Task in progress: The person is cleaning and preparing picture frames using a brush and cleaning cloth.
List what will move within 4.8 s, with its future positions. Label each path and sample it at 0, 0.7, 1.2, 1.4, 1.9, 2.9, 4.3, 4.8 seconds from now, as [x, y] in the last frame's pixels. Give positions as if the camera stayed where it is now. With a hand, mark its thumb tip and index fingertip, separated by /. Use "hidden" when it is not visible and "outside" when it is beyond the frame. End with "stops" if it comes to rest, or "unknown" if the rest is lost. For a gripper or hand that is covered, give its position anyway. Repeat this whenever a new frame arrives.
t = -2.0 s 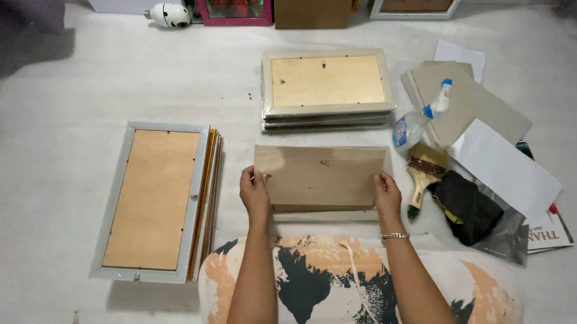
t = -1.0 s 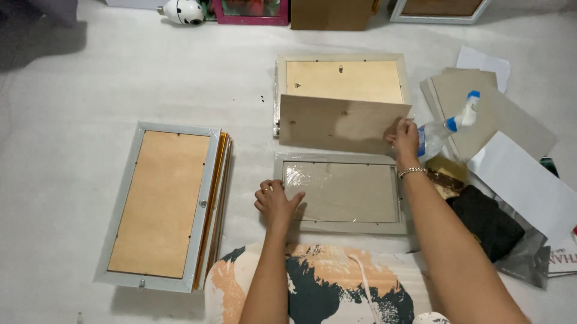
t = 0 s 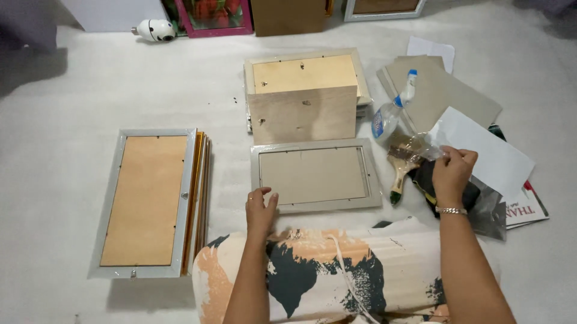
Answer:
grey cardboard sheet: [312, 176] [312, 176] [312, 176] [310, 173] [311, 175] [485, 83] [427, 103] [427, 103]
clear plastic sheet: [415, 147] [405, 152] stops
wide paintbrush with green-tipped handle: [403, 164] [403, 164] [403, 164] [403, 164] [403, 164] [403, 164] [455, 168] [347, 176]
left hand: [275, 196]/[270, 191] [279, 208]/[254, 194] [277, 210]/[257, 192] [277, 209]/[259, 192] [275, 200]/[254, 192] [252, 185]/[255, 190] [255, 189]/[253, 193] [254, 189]/[253, 193]
right hand: [445, 158]/[442, 150] [406, 177]/[424, 170] [353, 193]/[348, 176] [360, 186]/[361, 177] [354, 189]/[354, 186] [502, 150]/[505, 152] [473, 175]/[486, 175] [367, 163]/[365, 161]

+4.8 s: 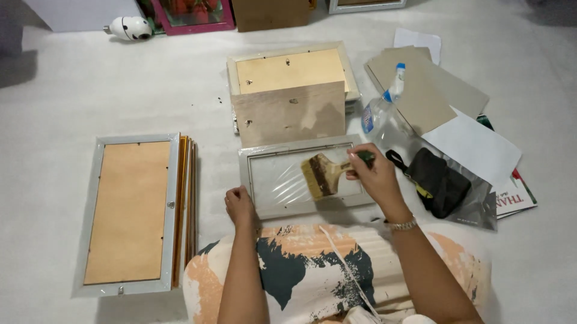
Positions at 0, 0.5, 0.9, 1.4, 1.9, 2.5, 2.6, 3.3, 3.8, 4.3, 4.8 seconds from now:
wide paintbrush with green-tipped handle: [333, 171] [453, 159] [363, 169] [342, 151] [323, 164] [293, 186] [291, 186] [281, 192] [270, 195] [273, 192] [245, 164]
left hand: [241, 188]/[241, 192] [243, 188]/[242, 192] [246, 188]/[240, 191] [245, 190]/[225, 188] [247, 186]/[221, 187] stops
right hand: [351, 158]/[350, 155] [485, 148]/[493, 150] [373, 163]/[375, 155] [348, 150]/[345, 141] [328, 163]/[324, 153] [288, 179]/[285, 172] [288, 178]/[282, 169] [274, 197]/[271, 192] [261, 200]/[260, 194] [264, 195]/[263, 188] [249, 169]/[240, 162]

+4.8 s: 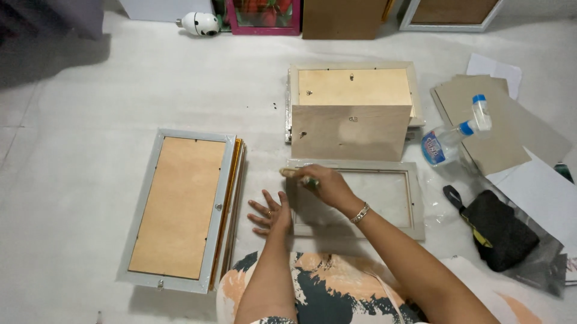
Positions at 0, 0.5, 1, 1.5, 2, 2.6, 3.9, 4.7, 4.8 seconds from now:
wide paintbrush with green-tipped handle: [297, 176] [406, 180] [315, 187] [421, 206] [423, 153] [351, 214] [333, 206] [400, 152] [394, 168]
right hand: [302, 183]/[295, 174] [417, 189]/[407, 179] [318, 198]/[306, 189] [416, 203]/[424, 208] [417, 153]/[421, 147] [347, 217]/[347, 211] [329, 209]/[324, 199] [394, 154]/[392, 150] [389, 172]/[388, 163]

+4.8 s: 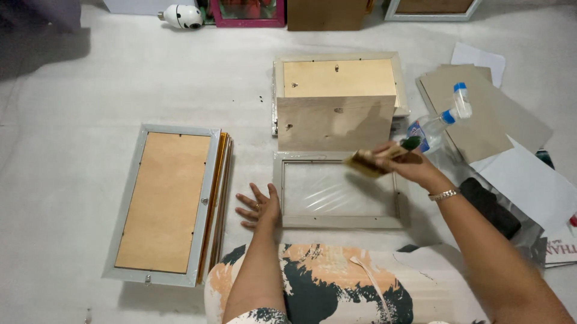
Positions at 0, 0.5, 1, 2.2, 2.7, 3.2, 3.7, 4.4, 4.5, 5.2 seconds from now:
wide paintbrush with green-tipped handle: [379, 157] [398, 152] [393, 151] [318, 196] [308, 191] [302, 153] [388, 170] [345, 191] [383, 192] [341, 203]
right hand: [374, 162]/[373, 152] [394, 158]/[395, 149] [388, 158]/[388, 146] [314, 201]/[309, 190] [302, 193]/[301, 182] [290, 154]/[296, 147] [383, 168]/[390, 163] [347, 190]/[350, 178] [384, 194]/[387, 182] [336, 206]/[342, 201]

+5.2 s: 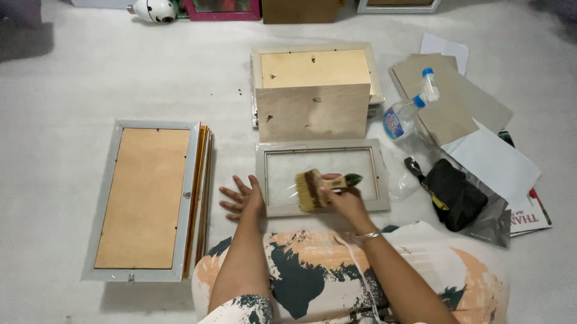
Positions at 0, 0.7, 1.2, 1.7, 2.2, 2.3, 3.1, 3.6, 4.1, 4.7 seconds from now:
wide paintbrush with green-tipped handle: [322, 187] [378, 179] [381, 165] [374, 160] [365, 159] [370, 140] [298, 189] [287, 191] [284, 184] [276, 160]
right hand: [318, 191]/[323, 186] [370, 181]/[378, 178] [374, 169]/[378, 159] [372, 161]/[378, 157] [364, 161]/[362, 150] [371, 154]/[368, 135] [298, 189]/[294, 182] [287, 191]/[280, 182] [275, 182]/[280, 178] [272, 161]/[278, 157]

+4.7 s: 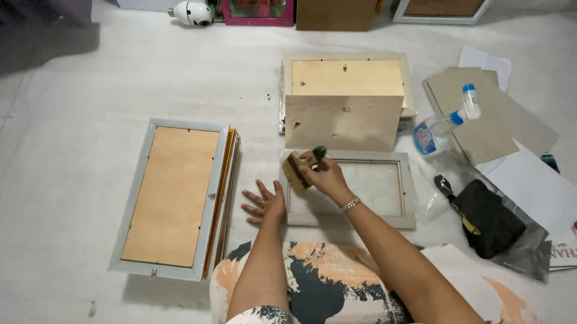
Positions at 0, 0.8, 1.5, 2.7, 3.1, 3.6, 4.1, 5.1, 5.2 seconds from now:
wide paintbrush with green-tipped handle: [302, 167] [309, 191] [313, 209] [459, 188] [470, 186] [461, 192] stops
clear spray bottle with blue nozzle: [442, 128] [442, 128] [442, 128] [442, 128] [442, 128] [442, 128] [460, 138] [384, 210] [388, 209]
right hand: [298, 168]/[304, 164] [304, 192]/[308, 180] [305, 211]/[308, 197] [436, 188]/[441, 176] [455, 207]/[452, 189] [458, 165]/[461, 157] [472, 118]/[477, 113] [356, 202]/[361, 193] [358, 199]/[363, 188]

